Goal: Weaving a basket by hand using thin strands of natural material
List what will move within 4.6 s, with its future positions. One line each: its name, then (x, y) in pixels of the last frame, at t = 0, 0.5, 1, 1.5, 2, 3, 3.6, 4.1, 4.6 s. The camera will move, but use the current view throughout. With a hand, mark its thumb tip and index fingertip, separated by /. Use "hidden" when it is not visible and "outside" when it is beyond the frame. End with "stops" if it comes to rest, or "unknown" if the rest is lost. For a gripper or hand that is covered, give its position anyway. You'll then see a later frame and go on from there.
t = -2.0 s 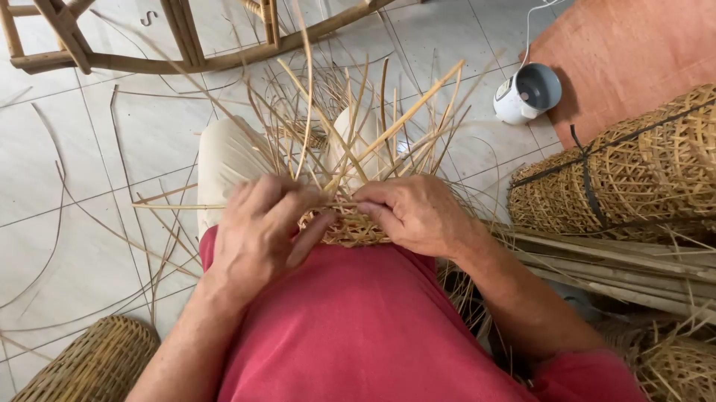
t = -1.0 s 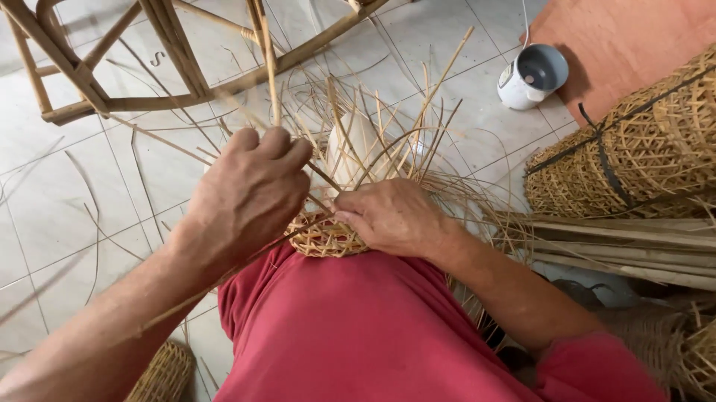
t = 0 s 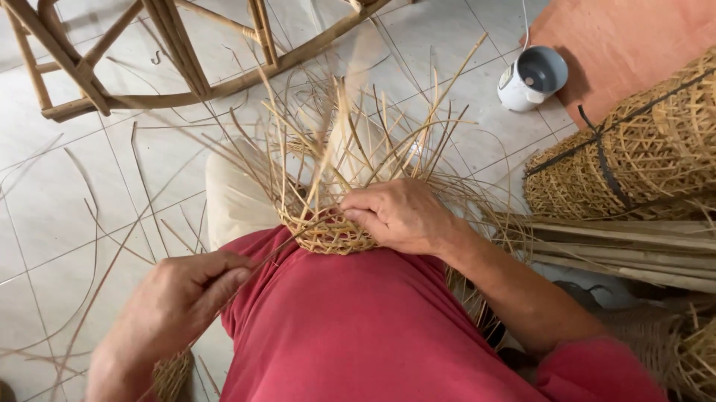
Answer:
small unfinished woven basket with loose strands: (333, 219) (328, 225) (338, 224) (342, 225) (343, 223) (348, 220) (345, 224) stops
left hand: (247, 276)/(256, 272) (236, 277)/(248, 270) (331, 236)/(323, 206) (330, 216)/(317, 221) (335, 218)/(324, 223) (336, 197)/(319, 225) (333, 211)/(321, 230) stops
right hand: (348, 212)/(351, 219) (347, 216)/(342, 215) (353, 217)/(347, 215) (349, 237)/(347, 214) (351, 229)/(347, 214) (355, 226)/(343, 198) (368, 216)/(348, 201) (371, 220)/(376, 206) (364, 221)/(357, 213)

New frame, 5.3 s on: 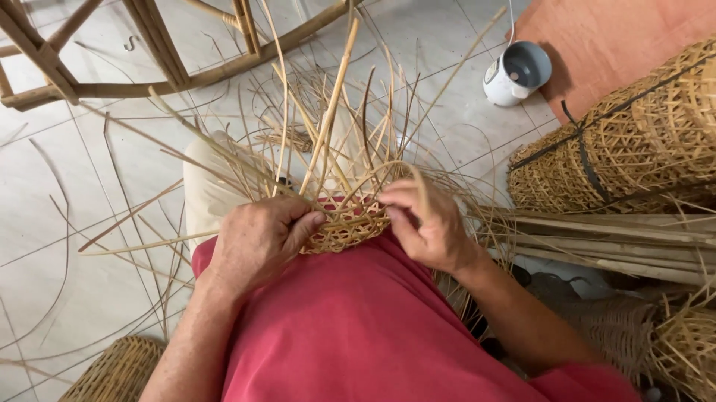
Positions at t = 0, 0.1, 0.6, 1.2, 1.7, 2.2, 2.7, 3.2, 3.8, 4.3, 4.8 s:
small unfinished woven basket with loose strands: (340, 219) (337, 222) (333, 226) (337, 214) (322, 174) (319, 175) (345, 192) (352, 197) (361, 190) (329, 213) (308, 227)
left hand: (326, 212)/(308, 225) (325, 212)/(307, 224) (327, 217)/(308, 232) (325, 219)/(311, 232) (338, 255)/(348, 239) (333, 255)/(348, 242) (347, 268)/(354, 262) (343, 276)/(352, 268) (357, 264)/(341, 257) (305, 204)/(301, 228) (303, 207)/(297, 228)
right hand: (389, 207)/(377, 194) (374, 213)/(356, 201) (357, 219)/(340, 210) (409, 194)/(413, 162) (395, 137)/(372, 127) (408, 140)/(377, 130) (413, 155)/(397, 144) (416, 140)/(388, 138) (441, 128)/(388, 131) (405, 200)/(399, 183) (324, 221)/(309, 197)

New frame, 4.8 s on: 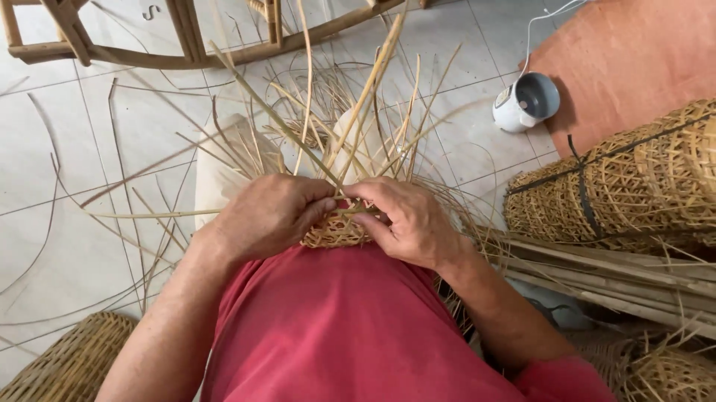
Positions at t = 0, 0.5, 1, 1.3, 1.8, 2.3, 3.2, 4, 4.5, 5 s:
left hand: (337, 198)/(325, 219) (339, 200)/(330, 217) (338, 201)/(333, 216) (345, 203)/(331, 217) (339, 202)/(341, 196) (342, 199)/(351, 194) (329, 222)/(343, 174) (315, 205)/(335, 190) (366, 169)/(389, 160) (321, 193)/(304, 188)
right hand: (353, 215)/(344, 190) (359, 216)/(353, 191) (350, 205)/(345, 175) (358, 179)/(348, 141) (353, 188)/(356, 187) (373, 175)/(368, 166) (353, 204)/(346, 197) (353, 201)/(341, 205) (358, 203)/(347, 208) (345, 201)/(348, 204)

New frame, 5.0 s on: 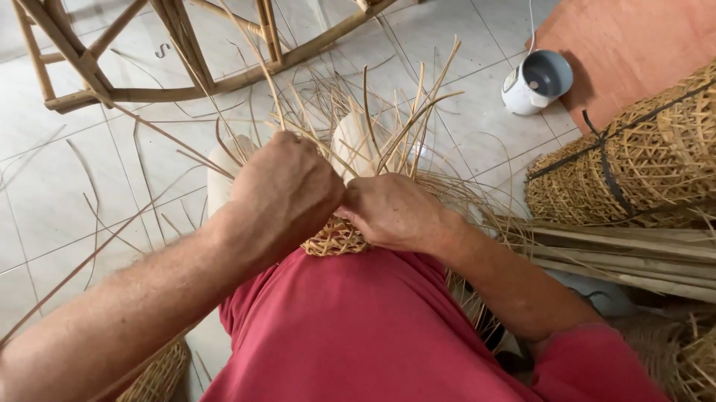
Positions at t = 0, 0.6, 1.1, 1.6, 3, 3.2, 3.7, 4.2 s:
left hand: (309, 201)/(292, 198) (320, 207)/(290, 226) (323, 219)/(313, 213) (305, 244)/(288, 253) (321, 223)/(330, 198) (322, 206)/(323, 196) (321, 223)/(337, 208) (319, 229)/(331, 207)
right hand: (334, 206)/(339, 208) (337, 221)/(335, 222) (341, 226)/(337, 227) (340, 226)/(344, 225) (351, 211)/(365, 221) (357, 210)/(357, 217) (350, 212)/(354, 222) (345, 215)/(352, 225)

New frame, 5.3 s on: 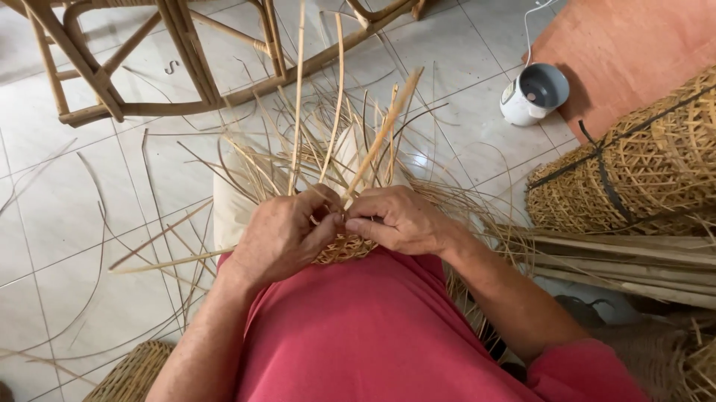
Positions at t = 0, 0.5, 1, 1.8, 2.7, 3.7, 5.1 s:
small unfinished woven basket with loose strands: (341, 237) (340, 236) (326, 228) stops
left hand: (337, 212)/(338, 215) (324, 223)/(329, 217) (304, 225)/(310, 216) (301, 227)/(301, 227) (305, 223)/(311, 223) (309, 230)/(312, 225) (310, 256)/(317, 252)
right hand: (350, 222)/(345, 230) (348, 217)/(354, 229) (352, 201)/(332, 180) (336, 217)/(327, 214) (346, 215)/(333, 212) (346, 227)/(333, 210) (405, 202)/(402, 199)

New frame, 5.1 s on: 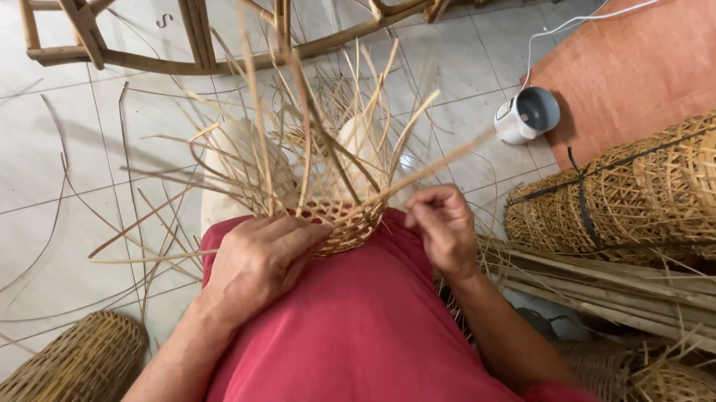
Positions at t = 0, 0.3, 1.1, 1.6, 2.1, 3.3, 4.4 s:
small unfinished woven basket with loose strands: (333, 219) (331, 203) (325, 183) (325, 186) (320, 179) (325, 206) (337, 213)
left hand: (319, 243)/(324, 240) (321, 255)/(340, 242) (329, 276)/(349, 259) (308, 265)/(324, 252) (304, 260)/(325, 245) (271, 249)/(285, 242) (281, 250)/(291, 246)
right hand: (416, 202)/(413, 198) (397, 187)/(378, 160) (395, 160)/(381, 138) (385, 201)/(379, 162) (412, 164)/(375, 149) (441, 163)/(403, 161) (406, 159)/(384, 152)

